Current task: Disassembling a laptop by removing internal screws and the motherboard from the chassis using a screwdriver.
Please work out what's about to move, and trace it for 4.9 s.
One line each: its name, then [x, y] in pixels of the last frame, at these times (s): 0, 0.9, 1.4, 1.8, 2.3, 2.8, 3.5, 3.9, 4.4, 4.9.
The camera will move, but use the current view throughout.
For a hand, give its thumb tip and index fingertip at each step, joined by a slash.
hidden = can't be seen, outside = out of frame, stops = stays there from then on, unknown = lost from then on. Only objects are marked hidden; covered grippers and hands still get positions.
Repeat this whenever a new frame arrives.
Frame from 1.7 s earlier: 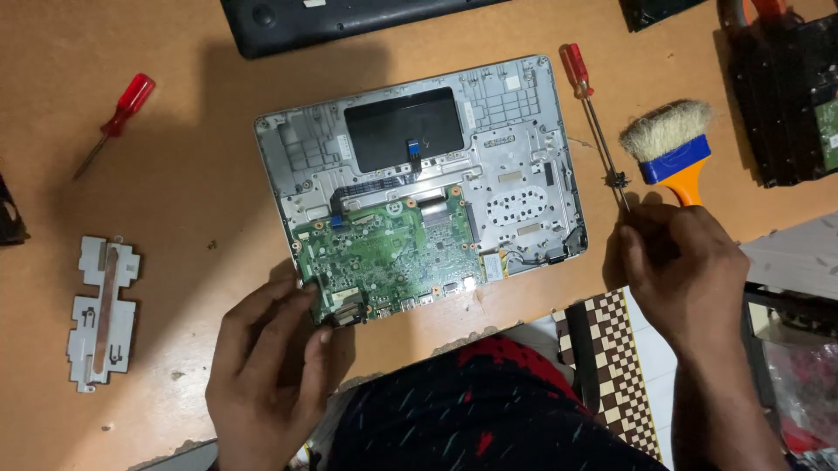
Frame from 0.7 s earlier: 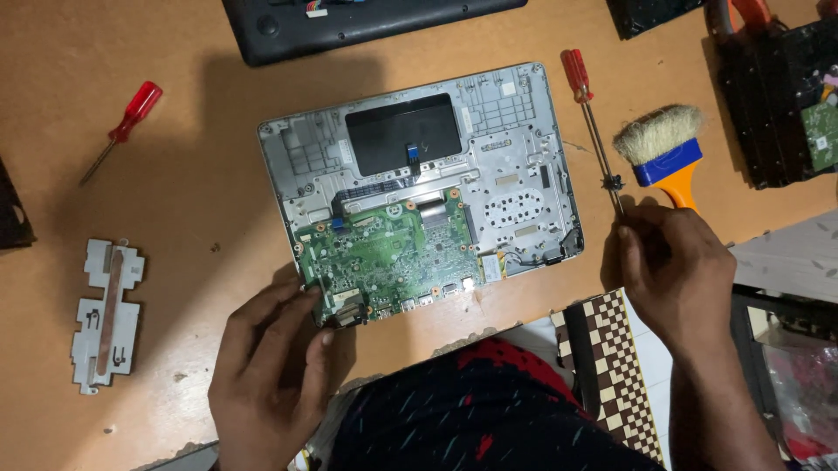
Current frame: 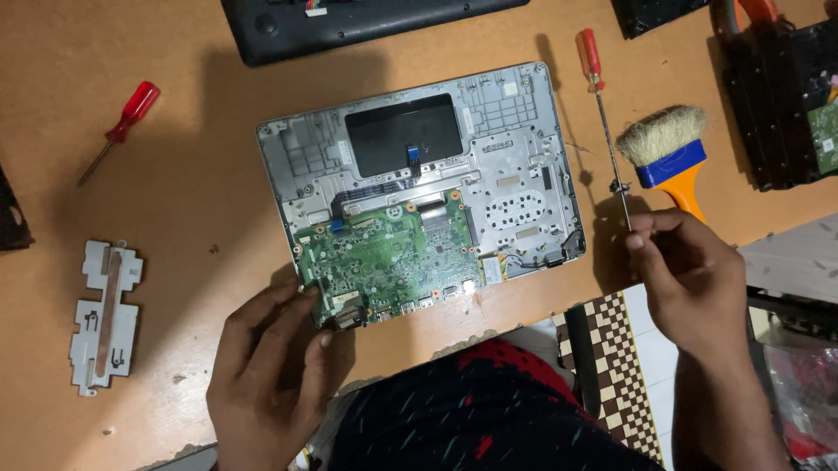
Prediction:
long red-handled screwdriver: [608, 131] [564, 167] [510, 190] [500, 195] [496, 197] [498, 200] [499, 196] stops
right hand: [636, 239]/[633, 232] [587, 292]/[584, 279] [571, 292]/[565, 281] [564, 289]/[556, 277] stops

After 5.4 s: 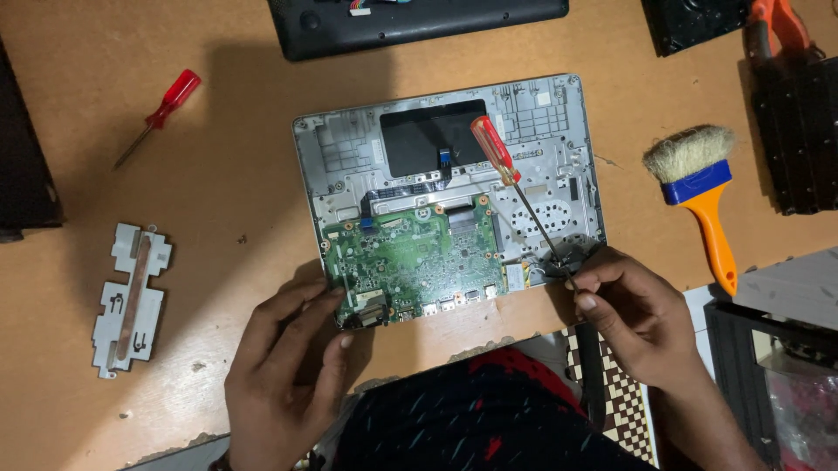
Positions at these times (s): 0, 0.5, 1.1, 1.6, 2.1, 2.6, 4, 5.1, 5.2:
long red-handled screwdriver: [525, 201] [538, 202] [658, 162] [688, 233] [716, 250] [728, 258] [766, 258] [621, 157] [621, 157]
left hand: [339, 334]/[335, 293] [339, 334]/[337, 295] [339, 331]/[334, 293] [338, 329]/[336, 290] [340, 326]/[336, 287] [343, 326]/[339, 295] [519, 246]/[544, 214] [352, 346]/[316, 293] [348, 343]/[317, 291]
right hand: [583, 300]/[580, 287] [587, 303]/[585, 292] [638, 316]/[629, 305] [538, 260]/[549, 249] [578, 263]/[589, 250] [591, 275]/[610, 260] [638, 280]/[633, 279] [639, 253]/[645, 239] [633, 252]/[644, 238]

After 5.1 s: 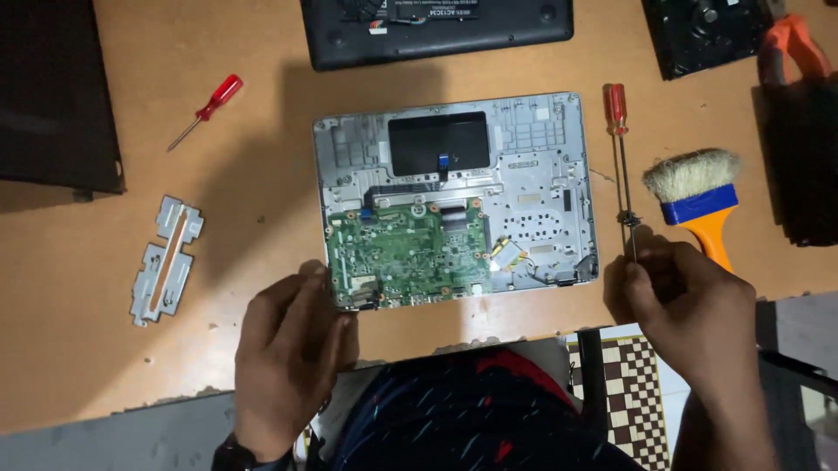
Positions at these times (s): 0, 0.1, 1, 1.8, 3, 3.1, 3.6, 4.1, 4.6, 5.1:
green laptop motherboard: [409, 255] [409, 255] [405, 254] [409, 263] [419, 236] [418, 235] [413, 283] [403, 297] stops
left hand: [344, 326]/[316, 272] [341, 322]/[318, 271] [341, 308]/[325, 262] [333, 305]/[320, 263] [293, 264]/[296, 244] [295, 259]/[297, 242] [316, 326]/[317, 302] [338, 339]/[327, 313] [331, 341]/[327, 316] [333, 335]/[332, 318]
right hand: [636, 271]/[645, 259] [630, 270]/[645, 258] [486, 237]/[491, 209] [497, 216]/[483, 211] [510, 230]/[492, 219] [509, 234]/[496, 216] [519, 285]/[487, 250] [501, 286]/[482, 258] [472, 269]/[479, 262] [471, 268]/[477, 259]

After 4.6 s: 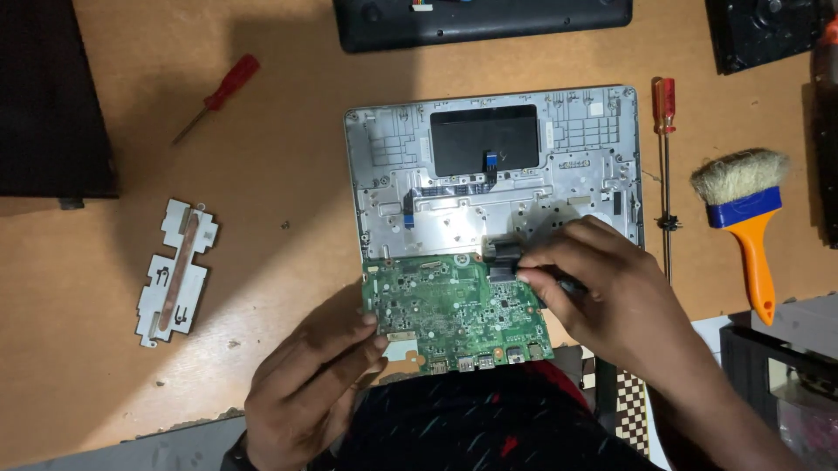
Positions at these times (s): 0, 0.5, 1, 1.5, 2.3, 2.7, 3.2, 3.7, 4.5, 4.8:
green laptop motherboard: [454, 314] [454, 312] [455, 316] [453, 317] [449, 330] [433, 343] [323, 375] [338, 404] [466, 423] [487, 410]
left hand: [378, 363]/[375, 338] [381, 358]/[380, 340] [386, 357]/[380, 337] [372, 366]/[380, 342] [371, 368]/[364, 347] [317, 317]/[317, 292] [201, 365]/[211, 346] [225, 399]/[237, 374] [388, 383]/[385, 355] [407, 365]/[409, 339]
right hand: [524, 280]/[530, 272] [521, 278]/[526, 268] [533, 278]/[518, 261] [525, 291]/[518, 279] [540, 319]/[519, 280] [533, 303]/[532, 289] [496, 328]/[497, 302] [493, 320]/[500, 282] [516, 412]/[538, 335] [536, 402]/[550, 346]

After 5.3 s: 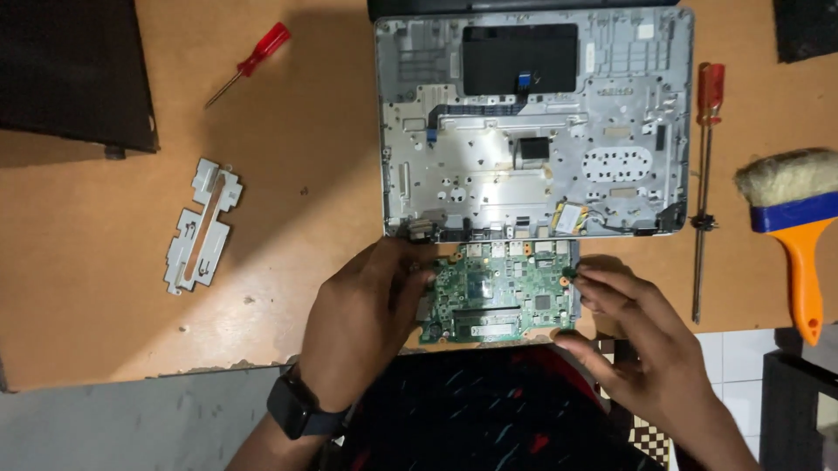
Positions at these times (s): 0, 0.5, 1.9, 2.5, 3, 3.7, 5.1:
green laptop motherboard: [500, 293] [476, 316] [476, 316] [502, 325] [501, 315] [490, 311] [490, 311]
metal heatsink plate with copper pipe: [202, 226] [228, 217] [586, 290] [536, 254] [527, 256] [541, 252] [504, 270]
left hand: [424, 274]/[421, 262] [207, 292]/[134, 250] [525, 381]/[517, 342] [430, 319]/[434, 296] [434, 317]/[437, 288] [388, 301]/[401, 283] [433, 303]/[422, 290]
right hand: [560, 345]/[577, 282] [632, 297]/[628, 263] [637, 301]/[648, 267] [601, 286]/[610, 258] [582, 281]/[588, 255] [594, 280]/[604, 257] [552, 293]/[567, 266]

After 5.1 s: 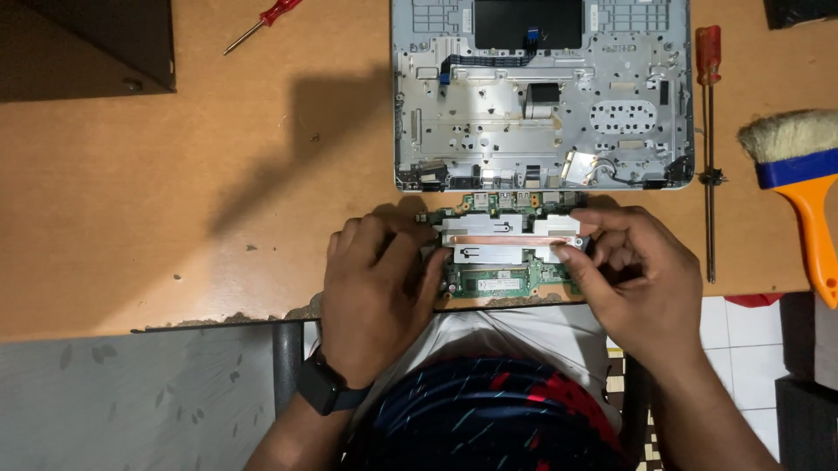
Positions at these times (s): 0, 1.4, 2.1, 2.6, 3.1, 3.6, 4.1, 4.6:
long red-handled screwdriver: [710, 154] [710, 154] [710, 154] [710, 154] [711, 150] [787, 228] outside outside
tiny dark screw: [316, 136] [316, 136] hidden hidden hidden hidden [546, 286] [561, 301]
left hand: [442, 253]/[432, 238] [457, 278]/[455, 256] [292, 154]/[301, 154] [301, 151]/[319, 149] [292, 155]/[299, 156] [284, 154]/[300, 152] [540, 284]/[543, 276] [548, 297]/[558, 289]
right hand: [562, 251]/[578, 223] [630, 237]/[628, 228] [674, 248]/[678, 234] [690, 256]/[721, 233] [700, 243]/[722, 240] [743, 261]/[757, 262] [646, 303]/[640, 290] [614, 315]/[606, 312]

